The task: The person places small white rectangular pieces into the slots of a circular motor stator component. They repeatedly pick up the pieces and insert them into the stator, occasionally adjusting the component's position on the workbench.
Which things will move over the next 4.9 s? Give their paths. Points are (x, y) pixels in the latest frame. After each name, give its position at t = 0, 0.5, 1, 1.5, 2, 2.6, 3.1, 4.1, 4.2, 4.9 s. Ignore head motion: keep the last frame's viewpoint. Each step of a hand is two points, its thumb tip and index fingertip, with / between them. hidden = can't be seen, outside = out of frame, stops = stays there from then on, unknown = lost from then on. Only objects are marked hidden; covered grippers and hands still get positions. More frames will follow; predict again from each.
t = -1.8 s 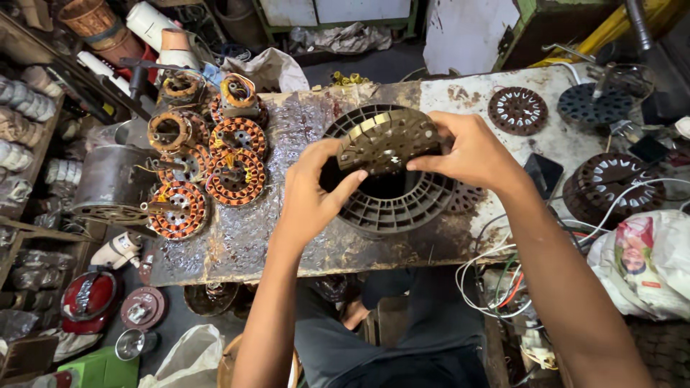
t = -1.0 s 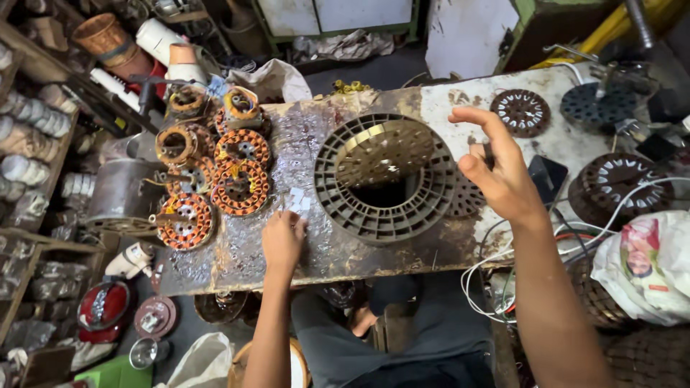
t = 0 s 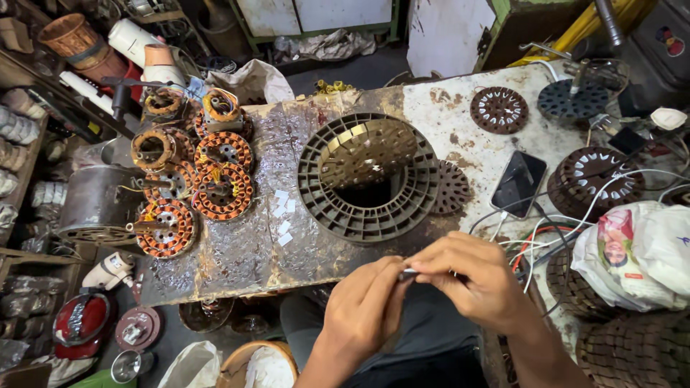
slotted metal stator core: (368, 153) (368, 153) (368, 153) (368, 153) (372, 160) (372, 157) (362, 161) (366, 158) (366, 159) (365, 198)
short dark metal rod: (423, 275) (451, 286) (445, 262) (440, 239) (401, 162) (415, 141) (421, 149) (430, 142) (426, 134) (432, 227)
small white insulation piece: (410, 271) (406, 281) (415, 283) (403, 230) (371, 152) (371, 155) (370, 159) (370, 159) (370, 161) (375, 208)
left hand: (404, 277)/(398, 258) (401, 286)/(399, 286) (409, 294)/(406, 279) (367, 221)/(344, 194) (349, 169)/(322, 127) (363, 184)/(358, 156) (347, 184)/(345, 157) (362, 167)/(355, 147) (364, 167)/(355, 149) (355, 213)/(355, 199)
right hand: (421, 274)/(424, 267) (433, 288)/(412, 276) (425, 286)/(424, 276) (409, 235)/(413, 226) (377, 157)/(380, 145) (384, 147)/(398, 144) (377, 162)/(383, 126) (384, 160)/(378, 134) (380, 164)/(373, 141) (397, 216)/(382, 195)

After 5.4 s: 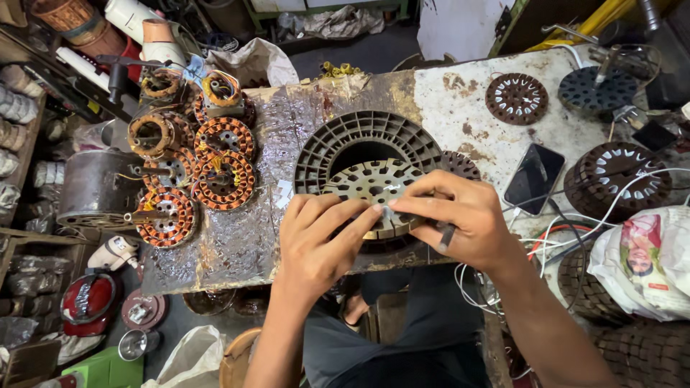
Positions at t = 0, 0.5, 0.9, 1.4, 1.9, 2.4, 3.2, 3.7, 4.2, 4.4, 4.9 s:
slotted metal stator core: (375, 196) (374, 195) (375, 195) (377, 161) (363, 149) (372, 162) stops
short dark metal rod: (446, 236) (436, 241) (434, 232) (425, 169) (416, 111) (413, 131) (438, 142) (454, 150) (395, 296) (423, 280) (441, 301)
small white insulation piece: (386, 213) (384, 207) (382, 204) (374, 166) (375, 139) (379, 144) (387, 152) stops
small white insulation piece: hidden hidden hidden hidden hidden hidden (289, 233) (283, 230) (373, 266) (399, 281) (419, 297)
left hand: (367, 228)/(377, 206) (363, 228)/(378, 206) (358, 222)/(372, 201) (363, 174)/(353, 152) (340, 167)/(330, 157) (351, 177)/(339, 163) (294, 232)/(281, 226) (284, 232)/(280, 229) (369, 278)/(370, 264) (399, 297)/(398, 273) (410, 310)/(410, 295)
right hand: (417, 221)/(397, 200) (410, 217)/(396, 200) (407, 211)/(392, 196) (382, 169)/(384, 145) (381, 143)/(382, 126) (383, 162)/(384, 141) (382, 179)/(400, 88) (438, 158)/(462, 135) (413, 299)/(406, 271) (415, 283)/(414, 274) (430, 306)/(431, 290)

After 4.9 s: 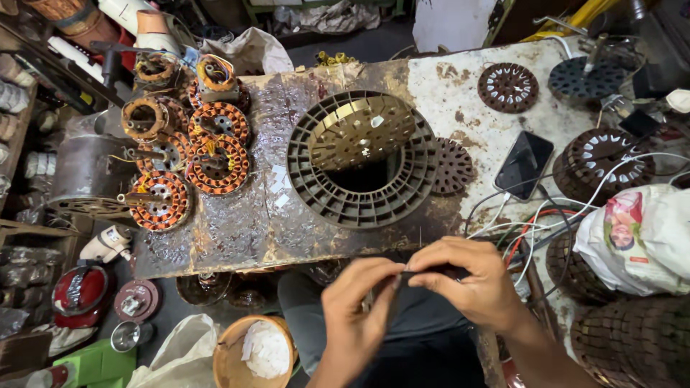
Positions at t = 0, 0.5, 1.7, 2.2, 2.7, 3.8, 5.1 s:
short dark metal rod: (426, 274) (407, 297) (390, 140) (402, 118) (419, 102) (422, 122) (387, 288)
small white insulation piece: (404, 269) (402, 293) (361, 127) (365, 127) (369, 128) (372, 134) (365, 131)
left hand: (395, 282)/(396, 267) (397, 293)/(396, 294) (343, 137)/(340, 110) (350, 144)/(348, 116) (348, 139)/(355, 112) (316, 150)/(292, 111) (371, 273)/(360, 278)
right hand: (415, 279)/(416, 263) (414, 300)/(411, 288) (368, 129)/(377, 122) (363, 129)/(381, 90) (381, 133)/(384, 108) (385, 135)/(387, 115) (380, 293)/(379, 283)

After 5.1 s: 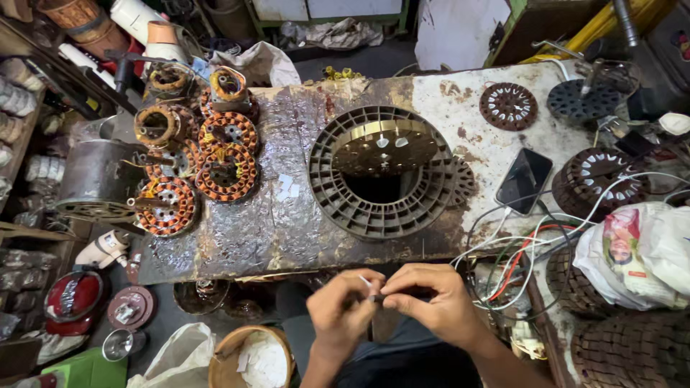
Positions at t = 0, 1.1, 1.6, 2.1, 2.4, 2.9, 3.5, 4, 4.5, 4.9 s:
slotted metal stator core: (385, 148) (385, 148) (385, 148) (385, 148) (385, 148) (388, 155) (401, 143) (395, 139) (392, 145) (387, 143)
short dark metal rod: (395, 295) hidden hidden hidden (434, 300) (412, 197) (422, 163) (403, 190) (409, 178) (436, 137)
small white insulation piece: (367, 283) (391, 317) (392, 304) (400, 313) (398, 310) (382, 183) (384, 156) (380, 149) stops
left hand: (378, 281)/(367, 285) (399, 322)/(392, 309) (394, 309)/(388, 307) (399, 322)/(394, 309) (393, 318)/(390, 307) (352, 160)/(339, 129) (377, 172)/(367, 149) (371, 165)/(361, 142) (374, 165)/(364, 141) (388, 161)/(367, 131)
right hand: (388, 300)/(387, 291) (402, 318)/(401, 310) (410, 311)/(400, 301) (410, 317)/(408, 308) (407, 318)/(401, 302) (389, 183)/(395, 172) (393, 157)/(402, 142) (415, 155)/(390, 147) (399, 148)/(389, 138) (402, 140)/(389, 109)

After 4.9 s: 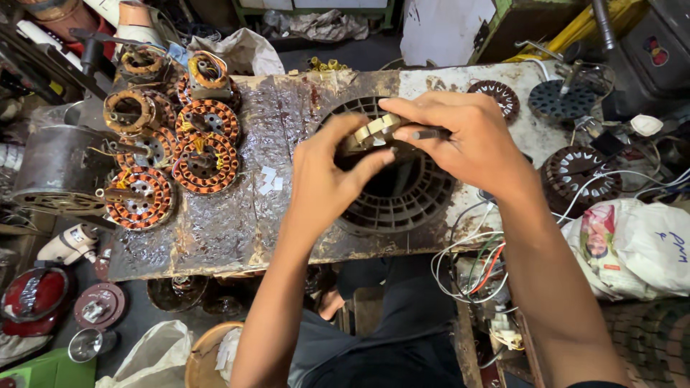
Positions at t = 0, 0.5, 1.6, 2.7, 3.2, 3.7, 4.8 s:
short dark metal rod: (432, 134) (423, 132) (435, 126) (441, 123) (509, 128) (539, 192) (407, 285)
small white insulation piece: hidden hidden hidden (276, 186) (274, 181) (272, 176) (388, 286)
left hand: (383, 157)/(362, 126) (372, 150)/(355, 144) (369, 147)/(361, 127) (286, 182)/(278, 182) (283, 181)/(277, 184) (286, 187)/(275, 191) (386, 290)/(390, 280)
right hand: (399, 136)/(386, 104) (395, 134)/(381, 104) (398, 129)/(390, 101) (402, 136)/(403, 104) (453, 131)/(459, 99) (497, 186)/(480, 147) (397, 289)/(396, 277)

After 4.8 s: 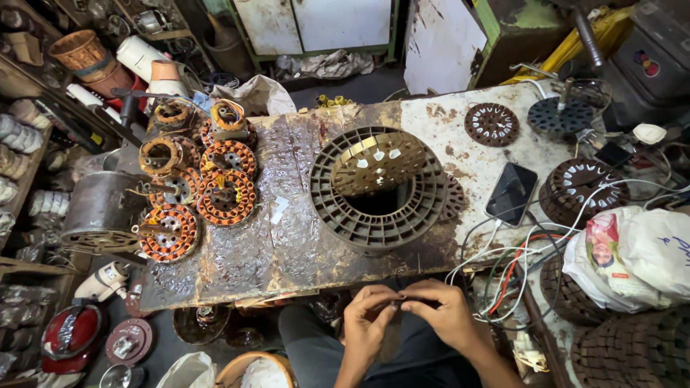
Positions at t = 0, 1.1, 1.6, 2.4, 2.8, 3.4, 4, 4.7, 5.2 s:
slotted metal stator core: (378, 164) (378, 164) (378, 164) (385, 164) (378, 160) (376, 157) (369, 158) (375, 158) (366, 170)
short dark metal rod: (415, 301) (423, 312) (455, 297) (404, 190) (395, 180) (405, 145) (401, 136) (396, 126) (397, 145)
small white insulation piece: (378, 155) (378, 155) (378, 155) (397, 154) hidden hidden hidden hidden hidden
small white insulation piece: (362, 163) (362, 163) (362, 163) (383, 157) hidden hidden hidden hidden hidden
small white insulation piece: (397, 303) (409, 312) (416, 306) (373, 172) (367, 166) (365, 156) (366, 159) (364, 163) (362, 165)
left hand: (395, 307)/(398, 296) (406, 314)/(408, 308) (413, 318)/(409, 298) (352, 176)/(343, 172) (353, 178)/(342, 175) (351, 167)/(347, 162) (359, 170)/(350, 154) (371, 165)/(355, 153) (256, 205)/(251, 202)
right hand: (406, 306)/(404, 293) (421, 316)/(417, 306) (425, 313)/(420, 301) (379, 181)/(384, 162) (373, 167)/(382, 160) (372, 162)/(379, 125) (377, 160)/(365, 136) (375, 152)/(361, 131) (375, 165)/(368, 125)

